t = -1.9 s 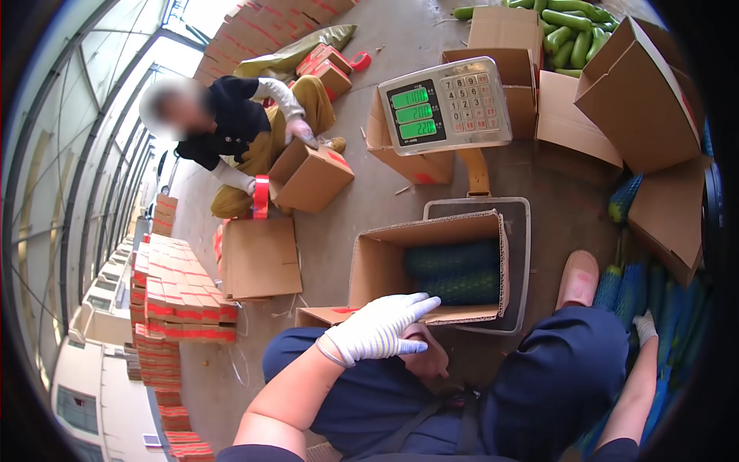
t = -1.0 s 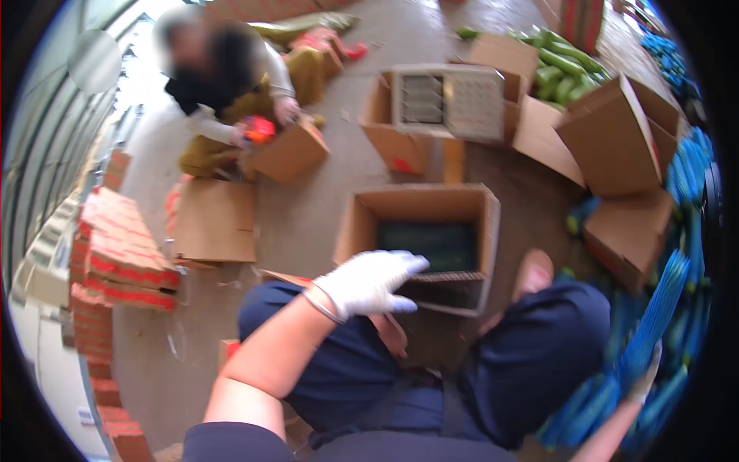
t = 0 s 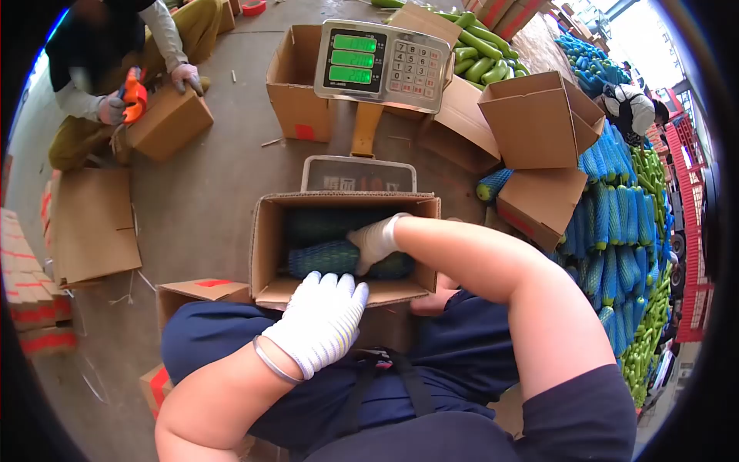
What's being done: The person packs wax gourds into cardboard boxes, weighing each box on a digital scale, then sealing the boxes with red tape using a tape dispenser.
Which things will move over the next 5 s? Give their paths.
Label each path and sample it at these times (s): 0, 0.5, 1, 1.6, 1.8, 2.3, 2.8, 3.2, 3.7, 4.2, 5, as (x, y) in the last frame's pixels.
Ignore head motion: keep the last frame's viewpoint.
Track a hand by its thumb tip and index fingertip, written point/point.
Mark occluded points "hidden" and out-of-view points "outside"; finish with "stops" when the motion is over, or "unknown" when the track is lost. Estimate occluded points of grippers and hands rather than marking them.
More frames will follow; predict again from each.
open cardboard box: (344, 248) (356, 233) (380, 230) (400, 235) (399, 233) (400, 233) (282, 261) (282, 261) (282, 261) (282, 261) (367, 241)
wax gourd in blue net: (346, 259) (376, 255) stops
long-stemmed wax gourd in blue net: (483, 254) (483, 254) (483, 254) (474, 267) (503, 274) (628, 237) (328, 177) (319, 205) (331, 216) (335, 214) (359, 213)
left hand: (354, 331)/(355, 294) (373, 314)/(376, 272) (369, 268)/(360, 227) (396, 254)/(383, 213) (384, 253)/(369, 211) (381, 293)/(370, 259) (393, 265)/(399, 225) (390, 240)/(396, 217) (384, 267)/(395, 241) (371, 274)/(375, 245) (366, 269)/(359, 260)
right hand: (359, 275)/(352, 247) (531, 200)/(506, 180) (480, 285)/(502, 273) (460, 276)/(479, 267) (505, 277)/(490, 273) (639, 274)/(601, 212) (377, 273)/(369, 148) (370, 271)/(349, 167) (377, 256)/(352, 185) (379, 248)/(358, 185) (371, 241)/(358, 198)

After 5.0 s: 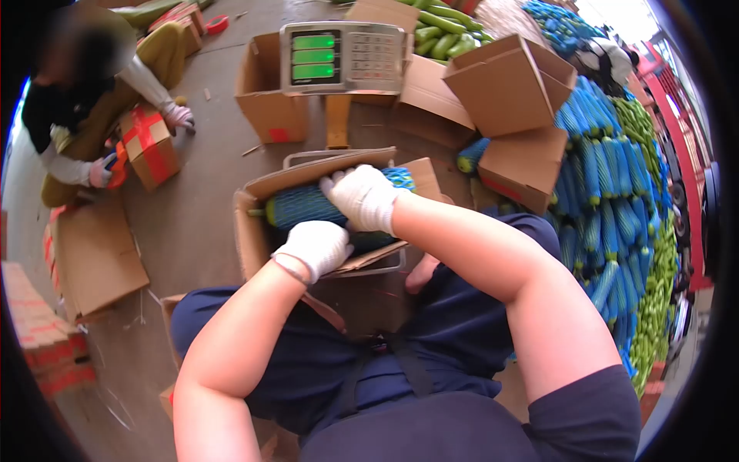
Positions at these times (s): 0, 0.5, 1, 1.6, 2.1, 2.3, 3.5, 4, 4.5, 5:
open cardboard box: (329, 217) (368, 206) (351, 213) (351, 213) (351, 213) (351, 213) (355, 212) (332, 217) stops
long-stemmed wax gourd in blue net: (335, 200) (351, 198) (351, 198) (359, 200) (268, 134) (292, 110) hidden hidden hidden hidden
left hand: (349, 251)/(342, 244) (346, 247)/(341, 245) (294, 169)/(288, 137) (342, 229)/(341, 159) (316, 179)/(271, 113) (284, 158)/(258, 100) (378, 254)/(377, 216) (57, 288)/(42, 272) (114, 408)/(114, 416) (111, 376)/(112, 371)
right hand: (351, 225)/(331, 186) (443, 187)/(441, 170) (411, 200)/(406, 167) (402, 212)/(396, 150) (377, 214)/(371, 110) (376, 220)/(373, 116) (506, 264)/(527, 253) (591, 172)/(582, 175) (609, 173)/(608, 177) (603, 158)/(601, 163)

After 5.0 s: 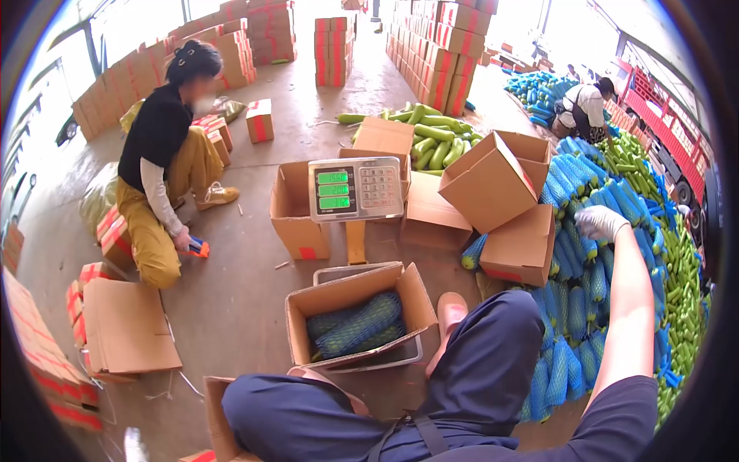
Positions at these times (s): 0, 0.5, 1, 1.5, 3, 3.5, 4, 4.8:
left hand: (129, 429)/(129, 427) (69, 352)/(65, 342) (41, 255)/(35, 241) unknown
right hand: (577, 217)/(577, 221) (591, 251)/(600, 234) (593, 254)/(600, 253) (573, 162)/(573, 152) (543, 324)/(554, 310) (503, 382)/(510, 370) (503, 371)/(516, 362) (501, 373)/(517, 361)

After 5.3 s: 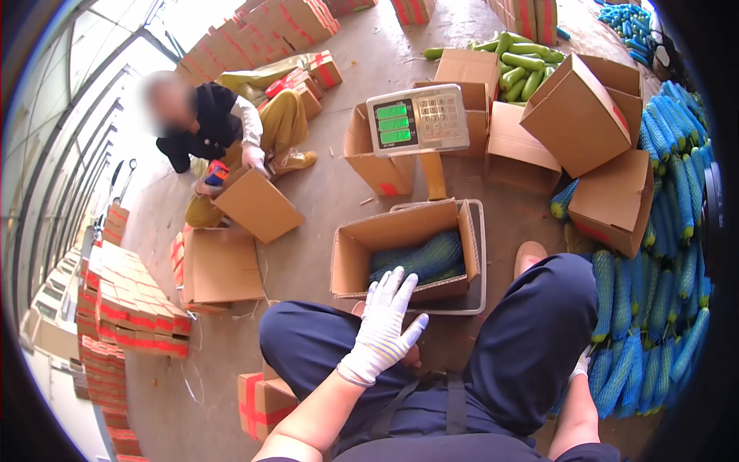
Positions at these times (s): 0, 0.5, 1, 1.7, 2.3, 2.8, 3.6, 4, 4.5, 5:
wax gourd in blue net: hidden hidden (691, 270) (691, 270) (690, 266) (645, 281) (647, 310) stops
wax gourd in blue net: hidden hidden hidden hidden (680, 216) (680, 216) (680, 216) (676, 232) (672, 249) (628, 244)
left hand: (425, 317)/(413, 276) (419, 325)/(409, 272) (418, 307)/(437, 255) (434, 306)/(446, 258) (420, 296)/(427, 251) (422, 314)/(433, 265) unknown
right hand: (571, 357)/(589, 348) (563, 354)/(581, 346) (574, 353)/(586, 352) (672, 300)/(687, 299) (680, 280)/(698, 283) (654, 313)/(644, 302) unknown

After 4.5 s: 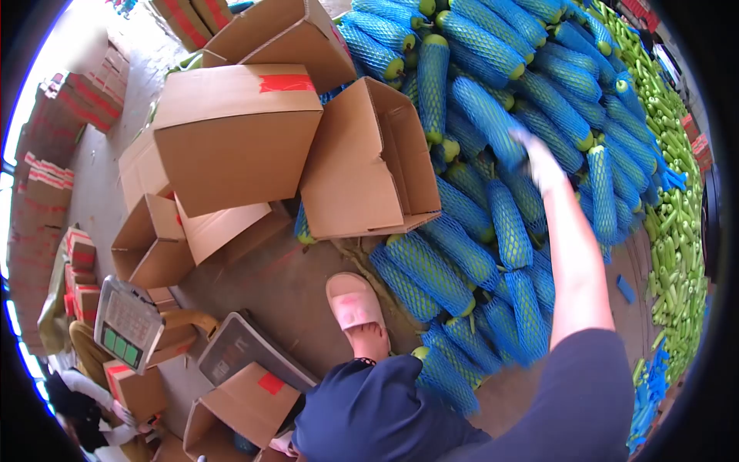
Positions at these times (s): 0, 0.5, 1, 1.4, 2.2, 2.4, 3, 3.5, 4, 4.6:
wax gourd in blue net: (244, 437) (244, 437) (243, 430) (259, 420) (265, 434) (267, 430) (262, 425) stops
wax gourd in blue net: (490, 121) (385, 304) (213, 432) (212, 437) (229, 451) (216, 444) stops
left hand: outside/(205, 458) outside/(234, 461) (248, 450)/(233, 434) (258, 440)/(245, 417) (271, 455)/(273, 439) (269, 458)/(271, 443) outside/(163, 454) (233, 451)/(225, 435) (278, 425)/(254, 394) (268, 436)/(244, 409)
right hand: (511, 132)/(505, 138) (461, 412)/(435, 314) outside/(206, 452) outside/(203, 454) outside outside (225, 436)/(226, 415) (251, 443)/(258, 422) outside/(263, 456) (469, 291)/(480, 265)

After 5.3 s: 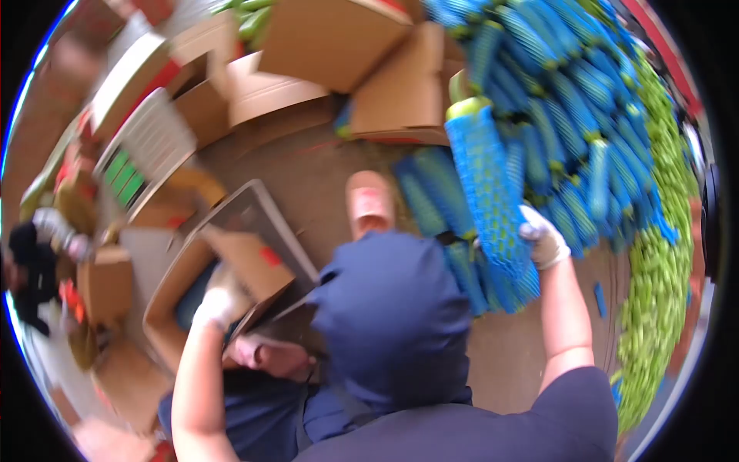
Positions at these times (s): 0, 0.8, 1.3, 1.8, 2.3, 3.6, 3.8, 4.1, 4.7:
open cardboard box: (217, 295) (217, 295) (217, 295) (208, 296) (205, 311) stops
slender wax gourd in blue net: (491, 202) (201, 319) (181, 325) (209, 287) (199, 302) (206, 291) (213, 283) (104, 314) (213, 313)
left hand: (262, 290)/(251, 255) (132, 354)/(123, 334) (166, 347)/(150, 324) (239, 313)/(232, 283) (232, 315)/(228, 300) (198, 329)/(182, 303) (223, 302)/(199, 262) (156, 344)/(126, 304) (169, 363)/(159, 350)
right hand: (529, 228)/(483, 207) (227, 284)/(199, 286) (206, 258)/(216, 226) (242, 288)/(263, 276) (212, 301)/(240, 291) (243, 247)/(261, 231) (226, 260)/(241, 239) (152, 340)/(121, 281) (234, 309)/(197, 300)

